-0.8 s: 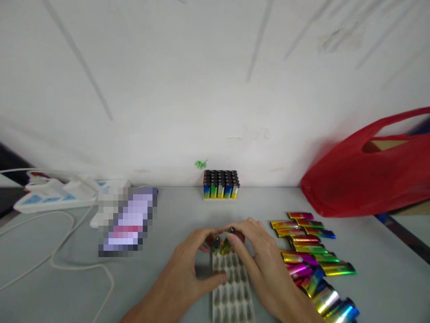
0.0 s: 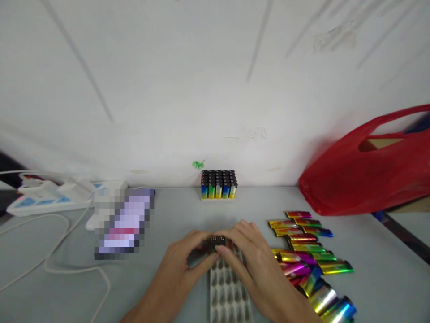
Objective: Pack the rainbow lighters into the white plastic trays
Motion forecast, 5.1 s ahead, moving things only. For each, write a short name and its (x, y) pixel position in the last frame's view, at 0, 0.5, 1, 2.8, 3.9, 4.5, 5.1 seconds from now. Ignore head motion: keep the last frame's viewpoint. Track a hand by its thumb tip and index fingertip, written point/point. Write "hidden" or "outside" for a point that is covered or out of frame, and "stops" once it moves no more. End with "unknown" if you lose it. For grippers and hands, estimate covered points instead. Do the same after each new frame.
pink and gold lighter: (298, 214) (298, 214) (261, 209) hidden (257, 240) (245, 240) (247, 248)
left hand: (221, 252)/(224, 246) (218, 258)/(219, 236) (221, 259)/(221, 249) stops
right hand: (219, 249)/(215, 248) (257, 216)/(269, 205) (248, 221)/(250, 221) outside/(306, 294) (257, 209)/(253, 257) (251, 224)/(239, 247) (249, 236)/(248, 268)

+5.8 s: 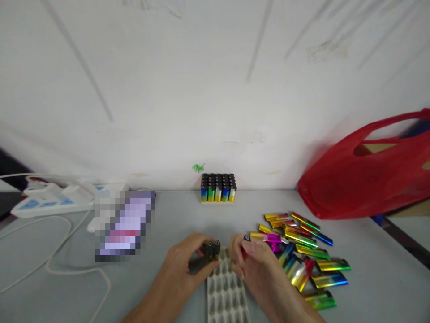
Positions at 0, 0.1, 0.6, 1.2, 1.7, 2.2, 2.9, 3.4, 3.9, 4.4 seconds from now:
pink and gold lighter: (245, 249) (246, 250) (244, 252) (243, 246) (227, 246) (225, 246) (222, 251) stops
silver and gold lighter: (276, 216) (276, 216) (276, 216) (276, 216) (276, 216) (276, 216) (276, 219) (235, 226) (227, 236) (227, 244)
right hand: (244, 240)/(244, 268) (244, 243)/(246, 271) (242, 239)/(242, 267) (248, 230)/(231, 234) (231, 247)/(222, 239) (225, 250)/(217, 240) (251, 229)/(260, 210) (236, 243)/(228, 242) (234, 243)/(226, 242) (232, 243)/(229, 246)

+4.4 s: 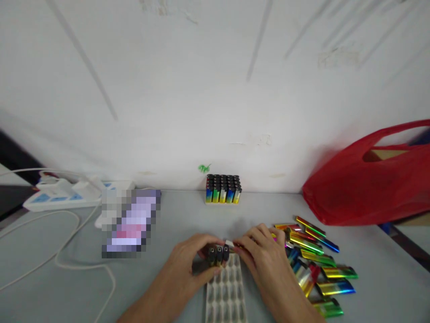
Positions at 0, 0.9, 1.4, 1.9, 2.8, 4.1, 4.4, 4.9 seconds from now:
silver and gold lighter: (232, 245) (262, 242) (257, 238) (261, 242) (250, 251) (255, 241) (253, 240) (239, 249)
left hand: (220, 268)/(225, 248) (221, 268)/(225, 248) (222, 265)/(225, 247) (222, 263)/(225, 252) (223, 266)/(226, 250) (228, 263)/(227, 258) stops
right hand: (236, 244)/(233, 248) (255, 232)/(252, 243) (262, 222)/(246, 235) (264, 226)/(263, 259) (250, 241)/(246, 263) (257, 230)/(253, 253) (258, 228)/(243, 244) (236, 242)/(227, 237)

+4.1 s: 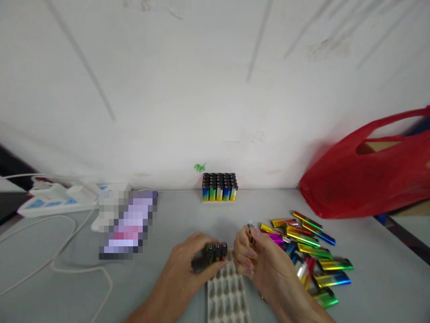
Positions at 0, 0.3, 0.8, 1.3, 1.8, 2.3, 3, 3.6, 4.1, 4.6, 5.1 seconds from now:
silver and gold lighter: (250, 238) (248, 237) (235, 246) (232, 246) (230, 248) stops
pink and gold lighter: (272, 237) (272, 237) (272, 237) (272, 237) (272, 237) (259, 235) (252, 226) (247, 233) (258, 233) (261, 235) (263, 237)
right hand: (252, 227)/(248, 250) (253, 224)/(238, 241) (231, 239)/(222, 235) (227, 248)/(216, 241) (226, 254)/(218, 241) (261, 237)/(259, 236) (248, 228)/(248, 227) (250, 226)/(239, 224) (259, 218)/(253, 245) (263, 223)/(270, 253) (268, 217)/(268, 253)

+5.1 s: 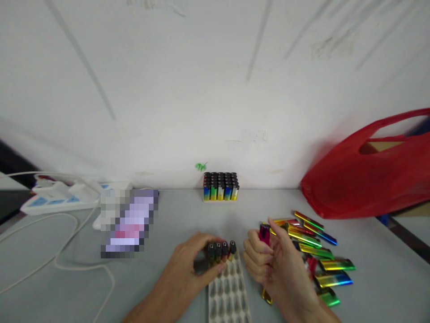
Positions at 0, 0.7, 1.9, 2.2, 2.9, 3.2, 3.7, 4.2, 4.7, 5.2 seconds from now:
pink and gold lighter: (265, 237) (262, 238) (221, 284) (219, 281) (212, 268) (213, 260) stops
silver and gold lighter: (274, 232) (274, 232) (274, 232) (274, 232) (274, 232) (271, 230) (268, 228) (264, 224) (258, 219) (256, 228)
left hand: (225, 264)/(226, 250) (224, 264)/(226, 249) (222, 289)/(225, 240) (225, 299)/(225, 240) (227, 300)/(225, 240) (225, 304)/(225, 240) (223, 291)/(222, 236) (225, 289)/(223, 236) (226, 290)/(223, 239) (227, 288)/(225, 239)
right hand: (270, 217)/(270, 254) (260, 223)/(268, 255) (218, 300)/(206, 277) (213, 297)/(206, 274) (218, 282)/(211, 263) (261, 232)/(251, 224) (263, 234)/(268, 230) (263, 225)/(264, 226) (263, 216)/(251, 211) (256, 219)/(245, 228)

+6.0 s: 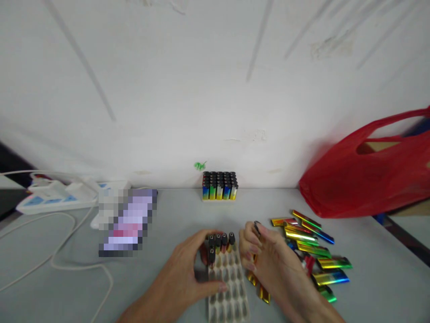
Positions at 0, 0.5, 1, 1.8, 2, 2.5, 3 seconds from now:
silver and gold lighter: (257, 232) (255, 236) (257, 237) (260, 249) (251, 262) (225, 268) (223, 267)
left hand: (223, 288)/(221, 237) (226, 288)/(224, 239) (225, 288)/(223, 238) (219, 296)/(222, 236) (220, 291)/(221, 234) (226, 292)/(221, 228) (224, 315)/(216, 224)
right hand: (258, 222)/(259, 246) (257, 223)/(254, 253) (259, 225)/(262, 258) (267, 240)/(248, 263) (255, 248)/(232, 269) (220, 280)/(209, 266) (222, 277)/(213, 268)

